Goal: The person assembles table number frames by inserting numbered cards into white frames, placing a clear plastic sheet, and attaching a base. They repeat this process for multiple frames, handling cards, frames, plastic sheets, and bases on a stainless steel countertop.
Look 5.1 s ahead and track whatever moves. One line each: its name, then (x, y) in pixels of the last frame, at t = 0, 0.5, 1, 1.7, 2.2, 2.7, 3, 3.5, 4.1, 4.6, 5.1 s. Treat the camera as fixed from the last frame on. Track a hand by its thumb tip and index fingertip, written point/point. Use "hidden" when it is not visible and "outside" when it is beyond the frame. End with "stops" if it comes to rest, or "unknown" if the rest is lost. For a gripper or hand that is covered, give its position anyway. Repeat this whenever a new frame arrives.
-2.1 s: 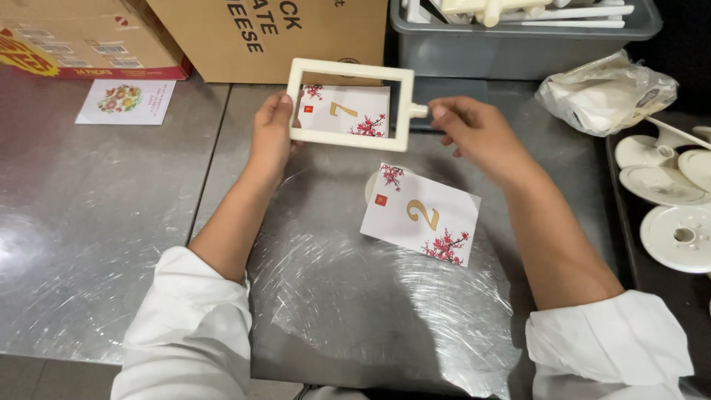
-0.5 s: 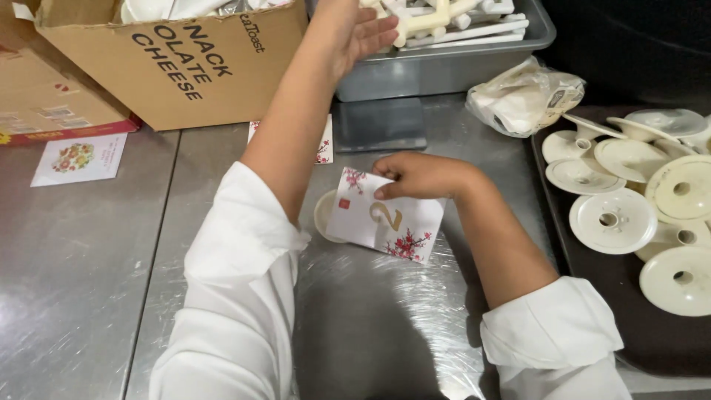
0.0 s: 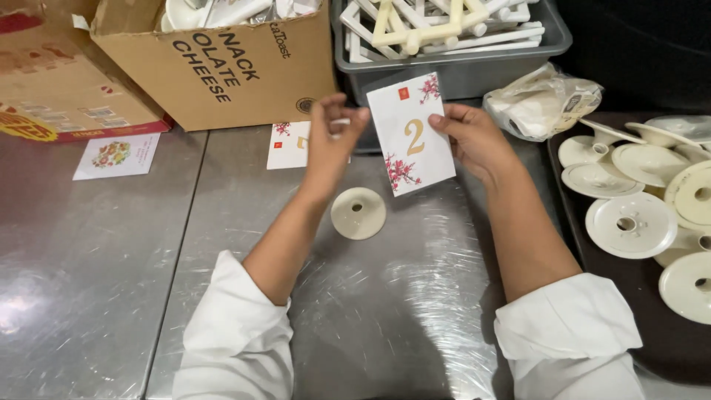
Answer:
number 2 card: (412, 134) (405, 123) (397, 121) (382, 129) (275, 146) (298, 144) (303, 144) (304, 144) stops
clear plastic sheet: (412, 131) (410, 122) (443, 110) (516, 99) (397, 118) (389, 130) (389, 130) (390, 128) (399, 130) stops
cream round base: (358, 212) (358, 212) (358, 212) (358, 212) (358, 212) (358, 212) (358, 212) (358, 212) (358, 212) (380, 227) (350, 186)
left hand: (370, 112)/(349, 95) (378, 129)/(377, 124) (366, 127)/(367, 124) (364, 144)/(364, 141) (266, 160)/(264, 158) (291, 152)/(292, 158) (289, 154)/(297, 164) (302, 150)/(311, 163) (376, 162)/(358, 141) (396, 228)/(388, 199) (345, 167)/(344, 159)
right hand: (426, 120)/(426, 113) (436, 102)/(441, 102) (455, 103)/(464, 95) (534, 66)/(547, 69) (411, 112)/(408, 112) (381, 160)/(388, 144) (384, 154)/(390, 141) (395, 153)/(391, 135) (430, 143)/(447, 103) (432, 134)/(438, 100) (329, 213)/(339, 155)

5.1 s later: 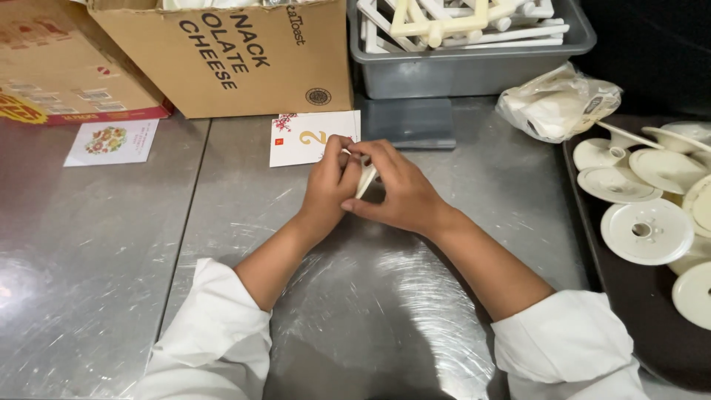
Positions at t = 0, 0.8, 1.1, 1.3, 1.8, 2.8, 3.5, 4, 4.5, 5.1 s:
cream round base: (364, 179) (694, 131) (707, 133) (685, 138) (643, 147) stops
white plastic frame: hidden outside outside outside outside (313, 16) (410, 183) (381, 190) (364, 186) (362, 181)
number 3 card: hidden outside outside outside outside (317, 21) (408, 185) (376, 196) (368, 191) (364, 188)
white round base: hidden hidden hidden hidden hidden (455, 32) (484, 150) (461, 175) (451, 172) (455, 165)
clear plastic sheet: hidden hidden hidden hidden hidden (323, 21) (402, 180) (373, 194) (368, 190) (365, 187)
left hand: (357, 159)/(356, 151) (257, 30)/(256, 43) outside (262, 1)/outside outside (265, 59)/(284, 44) (330, 159)/(352, 159) (323, 164)/(333, 167) (302, 162)/(323, 155) (300, 162)/(317, 153)
right hand: (341, 206)/(352, 146) (648, 128)/(697, 113) (648, 139)/(684, 120) (643, 136)/(671, 114) (516, 128)/(504, 121) (504, 130)/(506, 101) (484, 123)/(464, 113) (456, 192)/(448, 142) (461, 133)/(438, 140) (464, 138)/(440, 127)

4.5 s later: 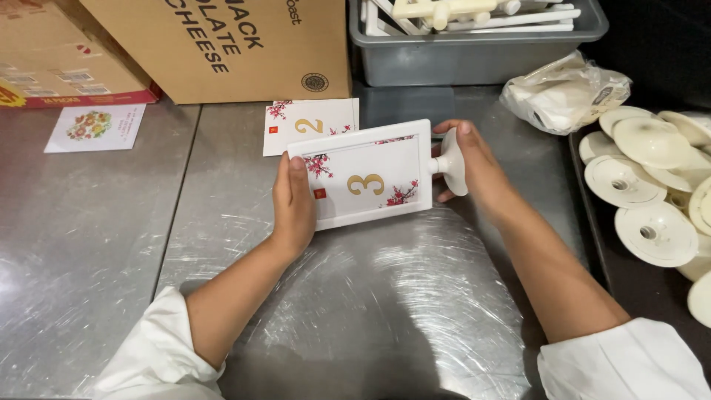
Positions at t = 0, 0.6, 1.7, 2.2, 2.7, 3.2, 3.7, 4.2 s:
white plastic frame: (360, 176) (358, 170) (356, 174) (360, 181) (383, 186) (479, 170) (465, 174) (469, 174)
number 3 card: (363, 181) (360, 178) (357, 180) (361, 187) (380, 192) (469, 173) (457, 179) (458, 178)
white round base: (451, 162) (455, 156) (451, 151) (458, 170) (488, 170) (692, 164) outside outside
clear plastic sheet: (363, 181) (361, 178) (360, 178) (362, 185) (375, 189) (455, 166) (440, 175) (444, 178)
left hand: (294, 149)/(316, 143) (292, 150)/(311, 141) (293, 151)/(315, 146) (295, 151)/(318, 158) (312, 151)/(335, 160) (388, 143)/(408, 152) (408, 141)/(427, 156) (407, 144)/(428, 156)
right hand: (462, 122)/(437, 129) (466, 126)/(440, 115) (454, 135)/(445, 117) (463, 138)/(448, 130) (474, 158)/(472, 125) (571, 130)/(599, 88) (687, 128)/(704, 95) outside

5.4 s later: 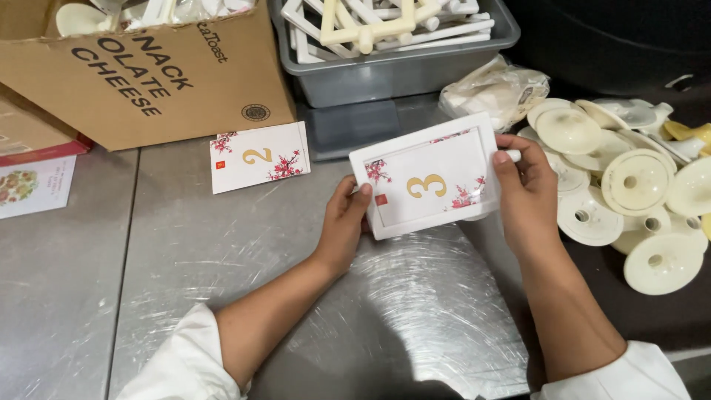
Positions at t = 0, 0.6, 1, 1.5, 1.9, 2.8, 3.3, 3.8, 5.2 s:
white plastic frame: (427, 177) (381, 166) (377, 171) (376, 172) (386, 177) (423, 185) (522, 153) (577, 101) (423, 143)
number 3 card: (427, 183) (377, 173) (378, 176) (381, 177) (389, 182) (419, 196) (387, 175) (397, 132) (422, 196)
white round base: (480, 211) (480, 211) (475, 196) (686, 153) (693, 162) (648, 192) stops
clear plastic sheet: (427, 183) (376, 174) (371, 177) (372, 177) (382, 182) (419, 195) (388, 173) (357, 178) hidden
left hand: (363, 185)/(370, 178) (345, 171)/(331, 168) (343, 173)/(329, 171) (344, 178)/(331, 168) (352, 182)/(343, 166) (347, 181)/(366, 181) (321, 173)/(341, 175) (322, 172)/(325, 152) (354, 190)/(346, 164)
right hand: (498, 154)/(493, 139) (476, 166)/(482, 151) (455, 192)/(455, 175) (692, 160)/(699, 142) (663, 147)/(683, 130) (512, 157)/(492, 156) (617, 144)/(600, 146) (649, 152)/(633, 145) (484, 178)/(483, 162)

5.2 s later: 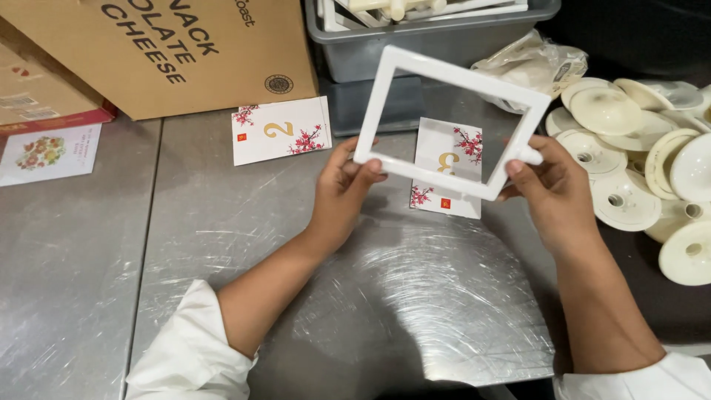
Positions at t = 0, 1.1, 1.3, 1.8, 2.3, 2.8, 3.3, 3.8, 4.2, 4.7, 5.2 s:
white plastic frame: (451, 122) outside outside hidden hidden hidden hidden hidden hidden hidden hidden
number 3 card: (448, 167) (448, 167) (448, 167) (456, 173) (453, 200) (408, 132) (278, 127) (285, 134) stops
clear plastic sheet: hidden hidden hidden hidden hidden hidden hidden (402, 183) (389, 187) (379, 129) (367, 129)
left hand: (378, 169)/(370, 143) (424, 243)/(435, 209) (425, 242)/(437, 208) (423, 239)/(430, 208) (423, 239)/(430, 194) (371, 158)/(343, 131) (240, 133)/(222, 113) (291, 144)/(281, 125) (367, 215)/(354, 165) (344, 150)/(339, 149) (329, 148)/(346, 151)
right hand: (513, 161)/(513, 145) outside outside (438, 140)/(447, 116) (440, 165)/(443, 153) (447, 95)/(447, 94) (407, 191)/(418, 157) (402, 210)/(412, 165) (405, 195)/(411, 177) (383, 145)/(392, 136) (383, 141)/(393, 135)

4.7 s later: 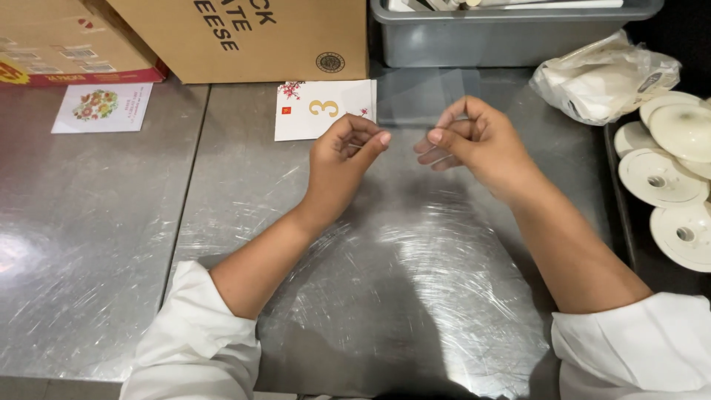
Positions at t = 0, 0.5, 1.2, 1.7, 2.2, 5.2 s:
clear plastic sheet: (428, 117) (416, 115) (475, 72) (422, 99) (414, 98) (415, 111)
left hand: (387, 134)/(382, 132) (373, 130)/(389, 135) (360, 127)/(374, 131) (375, 148)/(381, 137) (384, 157)/(384, 128) outside
right hand: (430, 134)/(440, 126) (430, 130)/(441, 125) (504, 70)/(500, 62) (416, 120)/(423, 105) (415, 120)/(428, 93) (413, 135)/(439, 103)

